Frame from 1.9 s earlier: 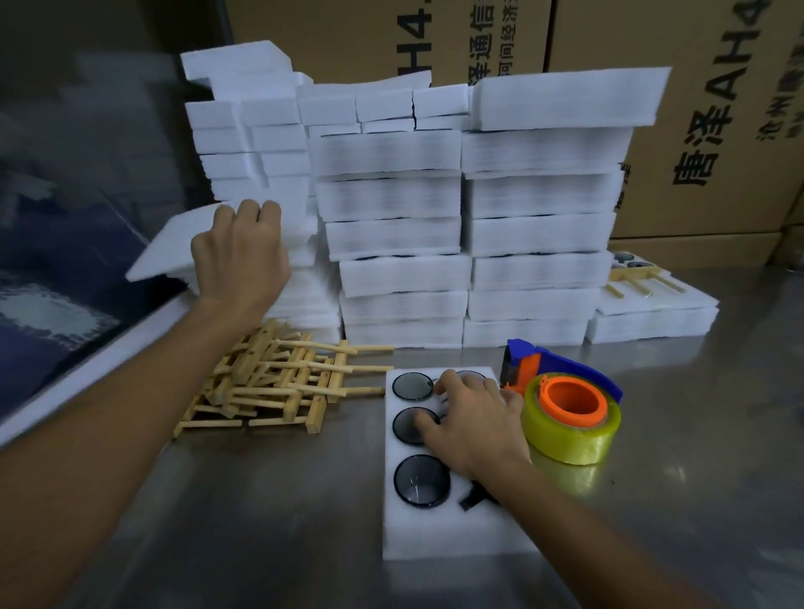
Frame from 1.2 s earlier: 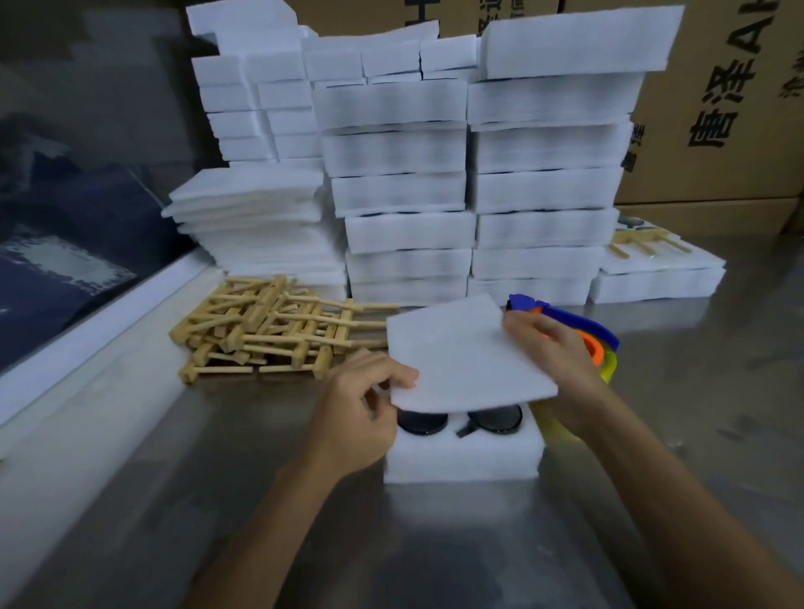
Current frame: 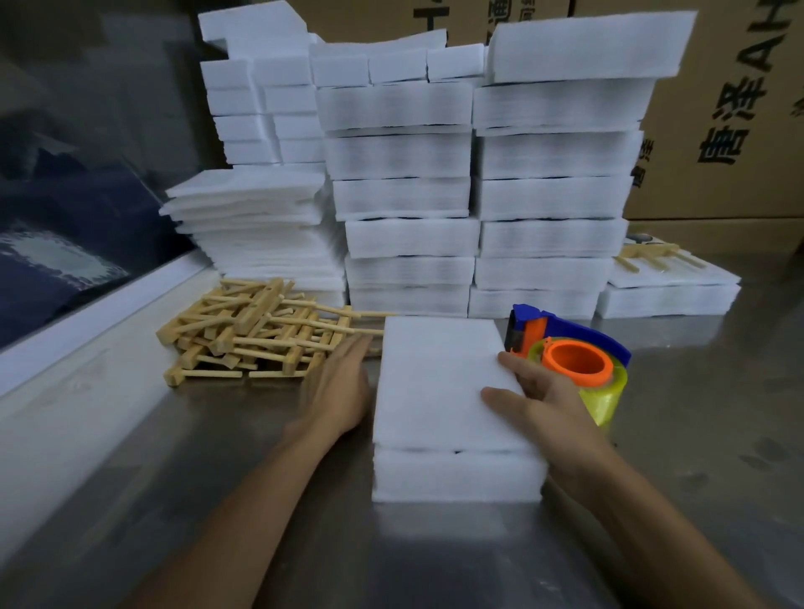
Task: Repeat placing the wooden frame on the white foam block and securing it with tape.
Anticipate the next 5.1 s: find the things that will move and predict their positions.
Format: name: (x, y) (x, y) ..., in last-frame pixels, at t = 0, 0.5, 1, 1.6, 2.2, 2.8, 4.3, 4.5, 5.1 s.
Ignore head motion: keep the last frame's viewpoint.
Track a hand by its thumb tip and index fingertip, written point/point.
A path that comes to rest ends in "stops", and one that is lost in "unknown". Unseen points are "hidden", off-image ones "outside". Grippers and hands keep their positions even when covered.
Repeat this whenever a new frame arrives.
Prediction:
three-pronged wooden frame: (342, 328) (345, 316) (359, 268) (436, 354) (437, 362) (436, 362) (427, 366) stops
blue and orange tape dispenser: (573, 364) (573, 364) (573, 364) (573, 364) (573, 364) (557, 366) (467, 275) (451, 289) (440, 301)
left hand: (356, 366)/(369, 330) (348, 334)/(356, 337) (353, 278)/(361, 284) (475, 396)/(474, 379) (436, 365)/(443, 350) (427, 376)/(440, 348) (347, 266)/(410, 293) (347, 272)/(396, 282) (364, 294)/(383, 297)
right hand: (485, 392)/(498, 351) (483, 390)/(498, 350) (483, 387)/(497, 349) (487, 383)/(489, 337) (498, 385)/(485, 352) (518, 341)/(507, 333) (517, 267)/(491, 217) (506, 275)/(474, 229) (489, 299)/(465, 248)

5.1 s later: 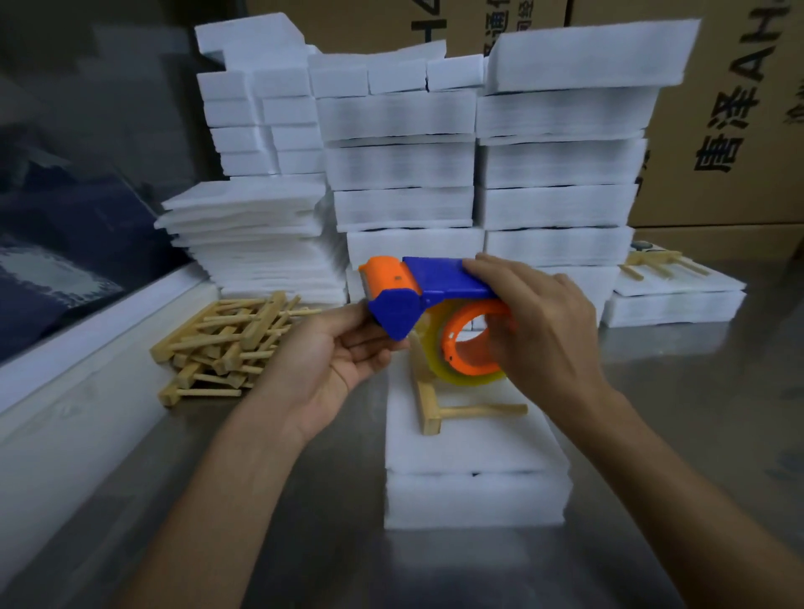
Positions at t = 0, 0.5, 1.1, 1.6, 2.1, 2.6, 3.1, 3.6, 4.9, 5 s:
white foam block with black cups: (476, 499) (476, 499) (476, 499) (476, 499) (476, 499) (476, 499) (480, 484) (477, 487) (420, 485) (423, 488)
thin white foam sheet: (470, 408) (470, 408) (470, 408) (470, 408) (470, 408) (470, 408) (484, 416) (486, 412) (412, 383) (416, 386)
three-pronged wooden frame: (440, 387) (440, 387) (440, 387) (440, 387) (440, 387) (440, 387) (449, 378) (459, 377) (386, 358) (388, 361)
blue and orange tape dispenser: (450, 314) (456, 294) (539, 344) (521, 345) (513, 347) (502, 354) (527, 355) (543, 342) (558, 364) (555, 362)
left hand: (373, 308)/(392, 311) (367, 245)/(393, 277) (342, 337)/(356, 349) (334, 377)/(347, 385) (374, 406)/(361, 408) (369, 398)/(374, 402) (468, 354)/(463, 383) (465, 365)/(456, 380) (374, 369)/(393, 366) (373, 370)/(395, 367)
right hand: (502, 311)/(477, 259) (498, 279)/(478, 220) (592, 334)/(558, 283) (568, 321)/(530, 286) (561, 322)/(519, 295) (533, 327)/(501, 302) (562, 343)/(538, 296) (580, 330)/(553, 283) (594, 346)/(546, 315) (576, 337)/(531, 308)

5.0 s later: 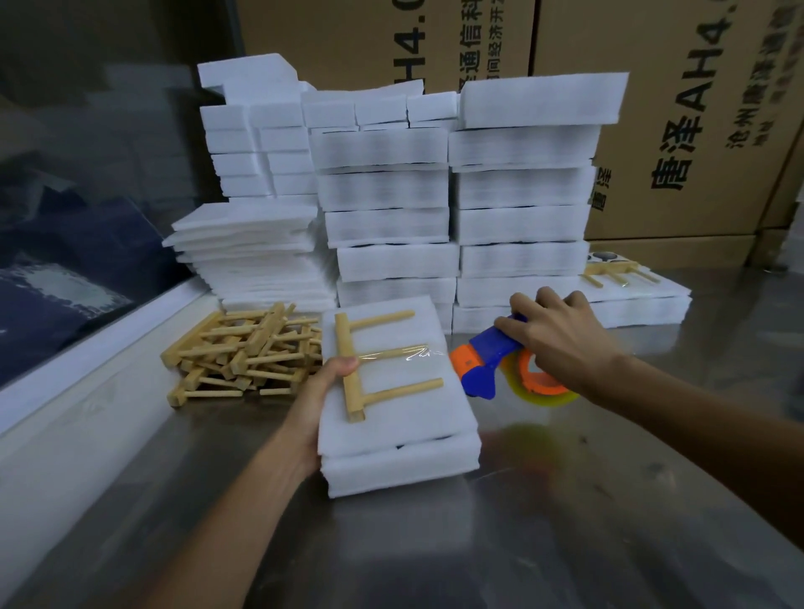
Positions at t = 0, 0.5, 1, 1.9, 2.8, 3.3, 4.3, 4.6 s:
white foam block with black cups: (402, 463) (400, 479) (396, 462) (415, 456) (406, 437) (408, 439) (418, 477) (418, 487)
thin white foam sheet: (393, 375) (388, 385) (385, 379) (393, 375) (376, 363) (379, 366) (405, 383) (409, 385)
three-pronged wooden frame: (372, 358) (369, 369) (367, 363) (369, 358) (353, 354) (358, 356) (383, 367) (391, 370)
blue and orange tape dispenser: (518, 359) (516, 343) (550, 350) (505, 348) (549, 370) (552, 370) (571, 363) (571, 363)
left hand: (360, 367)/(379, 365) (361, 383)/(381, 378) (356, 367)/(376, 370) (361, 370)/(384, 365) (339, 359)/(368, 358) (341, 360)/(371, 360) (373, 380)/(388, 369) (361, 354)/(394, 363)
right hand: (534, 337)/(496, 313) (548, 321)/(513, 303) (586, 341)/(555, 303) (530, 321)/(529, 332) (542, 355)/(557, 343) (539, 356)/(555, 334) (448, 319)/(411, 371) (463, 343)/(448, 359)

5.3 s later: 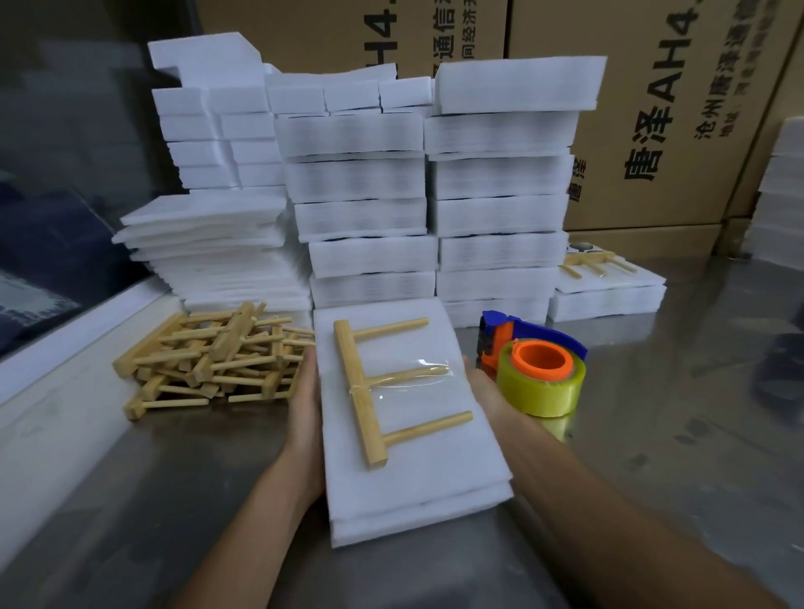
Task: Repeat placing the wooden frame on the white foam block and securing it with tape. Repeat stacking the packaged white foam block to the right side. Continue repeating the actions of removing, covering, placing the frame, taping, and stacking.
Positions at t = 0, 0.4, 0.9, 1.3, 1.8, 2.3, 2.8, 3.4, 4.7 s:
white foam block with black cups: (422, 512) (412, 424) (424, 370) (482, 345) (615, 314) (682, 285) (624, 259) (619, 260) (604, 261)
thin white foam sheet: (408, 404) (367, 357) (420, 302) (461, 283) (610, 258) (687, 246) (624, 235) (620, 236) (619, 241)
three-pronged wooden frame: (383, 380) (343, 345) (405, 305) (466, 286) (630, 257) (695, 244) (617, 230) stops
left hand: (317, 347)/(368, 360) (316, 341)/(344, 334) (329, 338)/(347, 337) (413, 344)/(424, 330) (444, 374)/(431, 376) (440, 371)/(422, 365) (441, 357)/(420, 350) (441, 358)/(419, 351) (437, 381)/(423, 352)
right hand: (463, 354)/(451, 370) (474, 328)/(439, 356) (480, 299)/(473, 306) (474, 312)/(481, 309) (628, 278)/(601, 300) (700, 254)/(672, 287) (625, 227)/(612, 258) (627, 237)/(611, 276) (481, 118)/(483, 41)

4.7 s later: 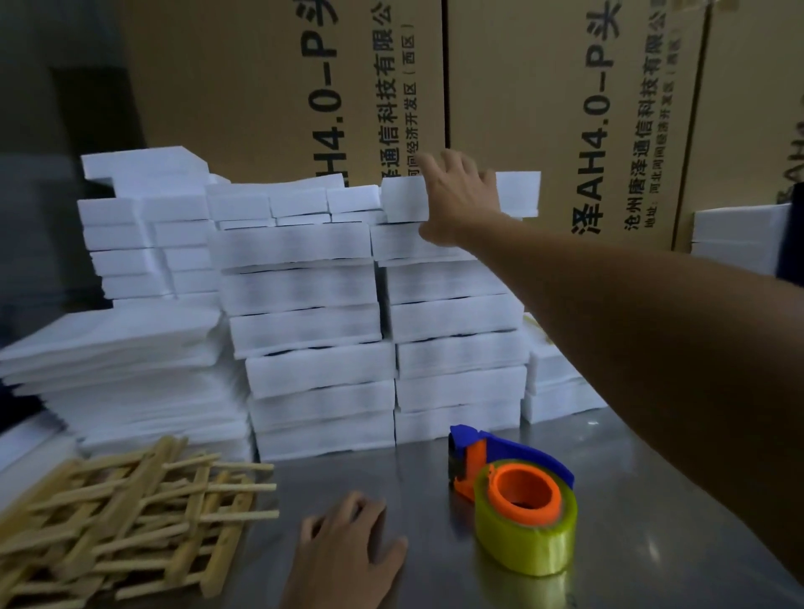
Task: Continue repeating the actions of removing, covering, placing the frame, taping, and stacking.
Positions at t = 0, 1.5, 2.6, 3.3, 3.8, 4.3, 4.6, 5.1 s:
white foam block with black cups: (461, 197) (323, 547) (363, 590) outside stops
thin white foam sheet: (111, 329) (111, 329) (111, 329) (122, 319) (114, 318) (184, 336) (329, 453) (372, 501)
left hand: (403, 535)/(386, 484) (295, 561)/(296, 504) (274, 552)/(292, 555) (177, 363)/(155, 310) (119, 335)/(127, 335) (116, 415)/(113, 394) (220, 553)/(248, 497) (257, 593)/(287, 530)
right hand: (429, 226)/(424, 158) (406, 575)/(389, 503) (428, 521)/(426, 507) (432, 515)/(426, 501) (430, 516)/(422, 507) (432, 516)/(422, 510) (431, 517)/(422, 510) (455, 500)/(431, 492)

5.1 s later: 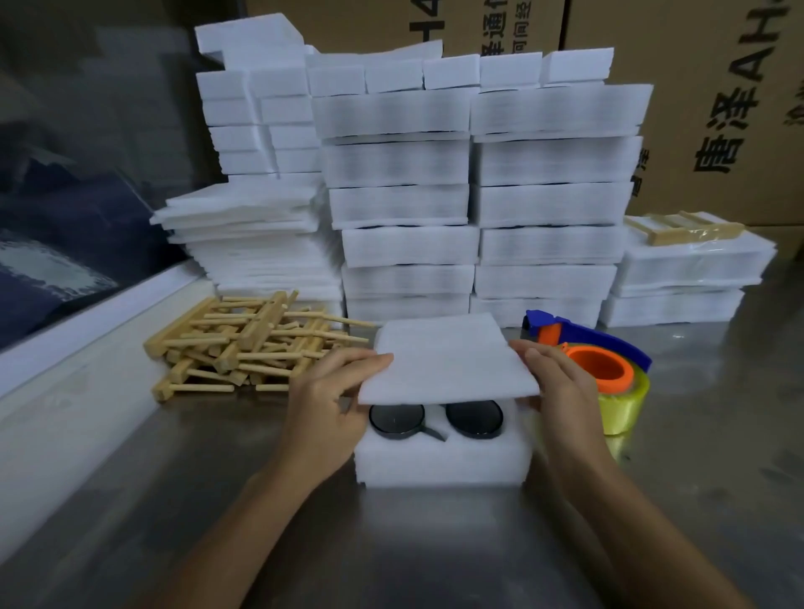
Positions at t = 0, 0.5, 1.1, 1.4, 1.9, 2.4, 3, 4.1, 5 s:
thin white foam sheet: (446, 359) (436, 379) stops
three-pronged wooden frame: (259, 324) (259, 324) (259, 324) (259, 324) (259, 324) (259, 325) (229, 297) (416, 350) (421, 351)
left hand: (357, 393)/(382, 352) (356, 383)/(372, 373) (379, 390)/(377, 379) (382, 384)/(386, 359) (281, 365)/(265, 326) (248, 363)/(247, 351) (185, 308)/(197, 324) (416, 385)/(414, 360) (411, 382)/(403, 334)
right hand: (528, 354)/(507, 344) (502, 384)/(493, 363) (502, 387)/(488, 369) (501, 382)/(487, 365) (502, 382)/(486, 366) (501, 382)/(485, 365) (501, 382)/(486, 366) (499, 383)/(470, 368) (498, 381)/(470, 372)

